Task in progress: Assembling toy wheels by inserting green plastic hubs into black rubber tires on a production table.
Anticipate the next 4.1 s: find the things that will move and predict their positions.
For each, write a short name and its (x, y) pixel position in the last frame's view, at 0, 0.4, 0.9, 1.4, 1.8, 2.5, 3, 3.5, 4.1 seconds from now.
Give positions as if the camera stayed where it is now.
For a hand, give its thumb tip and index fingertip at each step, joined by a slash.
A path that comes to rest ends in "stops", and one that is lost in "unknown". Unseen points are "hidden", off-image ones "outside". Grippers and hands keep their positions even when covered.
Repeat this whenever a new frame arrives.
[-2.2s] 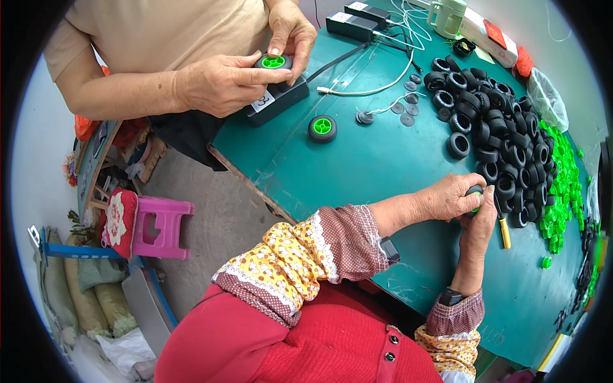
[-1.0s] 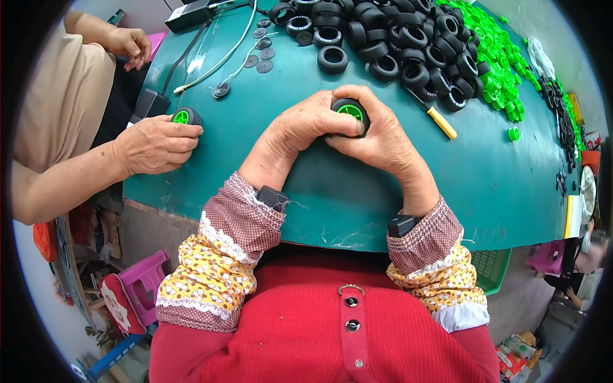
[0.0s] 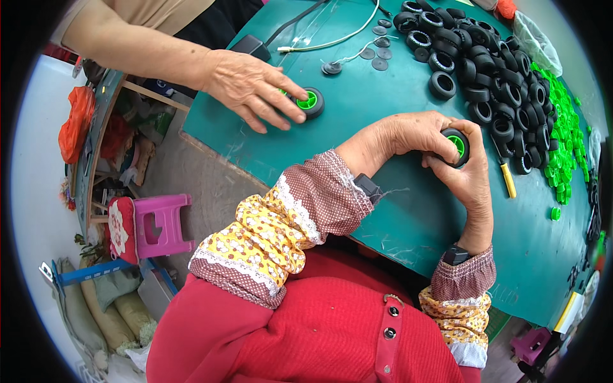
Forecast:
black toy wheel with green hub: (454, 147) (453, 130) (459, 130) (453, 131) (450, 130) (448, 133) (450, 132) (457, 129) (454, 140)
left hand: (454, 159)/(463, 149) (456, 130)/(459, 126) (450, 108)/(455, 117) (445, 113)/(449, 115) (448, 105)/(450, 114) (449, 135)/(454, 113) (449, 131)/(454, 107) (461, 126)/(461, 128) (453, 150)/(458, 146)
right hand: (432, 153)/(452, 127) (434, 139)/(461, 106) (435, 133)/(468, 120) (432, 132)/(457, 118) (427, 141)/(460, 111) (431, 144)/(452, 110) (432, 142)/(455, 119) (438, 134)/(475, 111) (430, 147)/(458, 122)

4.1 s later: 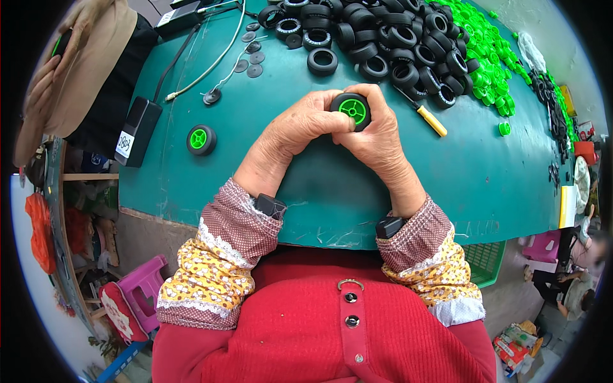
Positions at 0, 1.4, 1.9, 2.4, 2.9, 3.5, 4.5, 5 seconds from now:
black toy wheel with green hub: (351, 112) (361, 103) (353, 106) (333, 105) (335, 114) (344, 112) (354, 118) (358, 115)
left hand: (350, 123)/(358, 116) (349, 97)/(352, 109) (357, 97)/(367, 89) (322, 71)/(338, 78) (330, 79)/(348, 95) (334, 78)/(357, 94) (341, 85)/(358, 92) (348, 89)/(354, 105)
right hand: (330, 128)/(349, 92) (340, 116)/(363, 87) (371, 86)/(353, 99) (350, 91)/(340, 94) (345, 96)/(334, 96) (345, 100)/(337, 94) (339, 139)/(351, 93) (343, 136)/(359, 99)

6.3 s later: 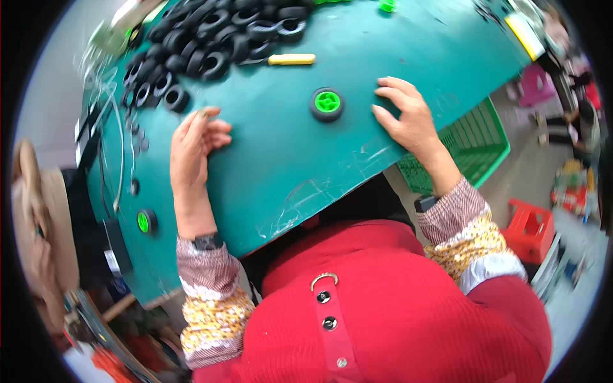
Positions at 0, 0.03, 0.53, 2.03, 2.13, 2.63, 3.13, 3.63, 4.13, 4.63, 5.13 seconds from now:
black toy wheel with green hub: (327, 104) (327, 104) (327, 104) (502, 120) (496, 128) hidden hidden hidden hidden hidden hidden
black rubber tire: (175, 99) (175, 99) (175, 99) (175, 99) (175, 99) (175, 99) (175, 99) (175, 100) (190, 129) (205, 132) (201, 116)
green plastic hub: (387, 6) (387, 6) (387, 6) (387, 6) (387, 6) (387, 6) (387, 6) (387, 6) (387, 6) (386, 9) (213, 79)
left hand: (203, 113)/(219, 112) (204, 113)/(220, 112) (203, 113)/(219, 111) (213, 110)/(229, 107) (209, 111)/(225, 108) (229, 107)/(241, 105) (237, 105)/(248, 107) (186, 100)/(170, 94) (200, 140)/(182, 130) (192, 126)/(201, 118) (179, 114)/(194, 107)
right hand: (378, 112)/(384, 93) (380, 110)/(385, 94) (367, 113)/(375, 83) (488, 117)/(504, 108) (485, 124)/(498, 120) (451, 43)/(448, 31) (237, 94)/(237, 93) (233, 102)/(238, 100) (278, 27)/(281, 29) (382, 12)/outside (211, 63)/(202, 85)

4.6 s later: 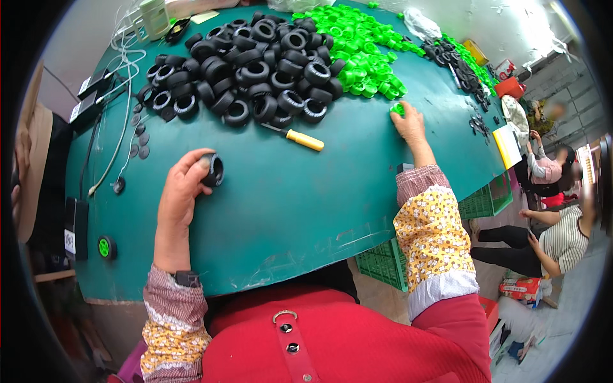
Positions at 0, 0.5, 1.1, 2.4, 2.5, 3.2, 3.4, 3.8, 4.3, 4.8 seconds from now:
black rubber tire: (212, 169) (216, 154) (210, 152) (205, 154) (196, 152) (226, 170) (225, 170) (234, 169) (249, 163) (213, 159)
green plastic hub: (397, 110) (243, 126) (224, 145) (221, 149) (213, 150) (237, 173) (237, 172) (244, 172) (259, 159) (224, 154)
left hand: (204, 159)/(212, 153) (197, 142)/(212, 142) (197, 140)/(213, 140) (208, 145)/(220, 141) (214, 152)/(213, 139) (247, 181)/(233, 147) (248, 181)/(236, 151) (258, 179)/(246, 148) (253, 168)/(242, 142) (227, 162)/(208, 130)
right hand: (393, 113)/(404, 99) (248, 113)/(229, 127) (212, 162)/(221, 136) (214, 166)/(216, 137) (213, 168)/(213, 141) (237, 122)/(218, 141) (240, 120)/(221, 140) (247, 119)/(228, 140) (249, 120)/(236, 130) (207, 114)/(195, 135)

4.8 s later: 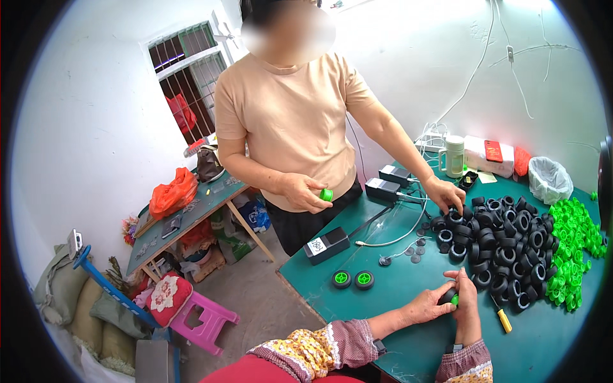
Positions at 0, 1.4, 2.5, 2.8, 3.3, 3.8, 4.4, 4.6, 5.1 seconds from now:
black rubber tire: (447, 298) (457, 301) (458, 295) (458, 294) (459, 299) (463, 300) (459, 300) (452, 291) (441, 299)
green plastic hub: (454, 300) hidden (457, 298) (457, 298) (459, 303) (463, 302) (459, 302) (452, 292) (439, 301)
left hand: (455, 306)/(458, 278) (463, 312)/(465, 289) (458, 299)/(465, 289) (459, 299)/(463, 288) (461, 301)/(464, 293) (462, 303)/(465, 297) (459, 297)/(460, 301) (453, 289)/(459, 288) (444, 296)/(444, 295)
right hand: (463, 268)/(447, 275) (475, 264)/(454, 272) (457, 302)/(465, 286) (461, 295)/(463, 286) (463, 299)/(463, 293) (468, 296)/(467, 292) (466, 298)/(461, 294) (458, 295)/(455, 291) (442, 305)/(446, 297)

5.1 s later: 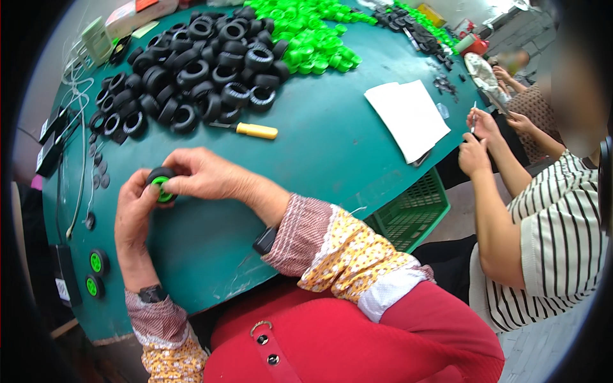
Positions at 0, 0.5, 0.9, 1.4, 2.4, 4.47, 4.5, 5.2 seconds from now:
black rubber tire: (161, 185) (165, 182) (170, 169) (175, 167) (171, 160) (159, 172) (160, 172) (160, 165)
green plastic hub: (161, 189) (166, 186) (174, 175) (178, 172) (177, 165) (162, 174) (163, 174) (161, 167)
left hand: (157, 182)/(161, 177) (162, 178)/(169, 173) (168, 170)/(170, 162) (173, 163)/(178, 154) (179, 174)/(175, 156) (176, 173)/(179, 168) (175, 173)/(179, 168) (169, 168)/(174, 163)
right hand: (167, 190)/(165, 176) (167, 179)/(166, 170) (175, 168)/(168, 160) (177, 164)/(176, 155) (177, 146)/(176, 143) (162, 156)/(160, 169) (162, 156)/(160, 170) (167, 153)/(164, 163)

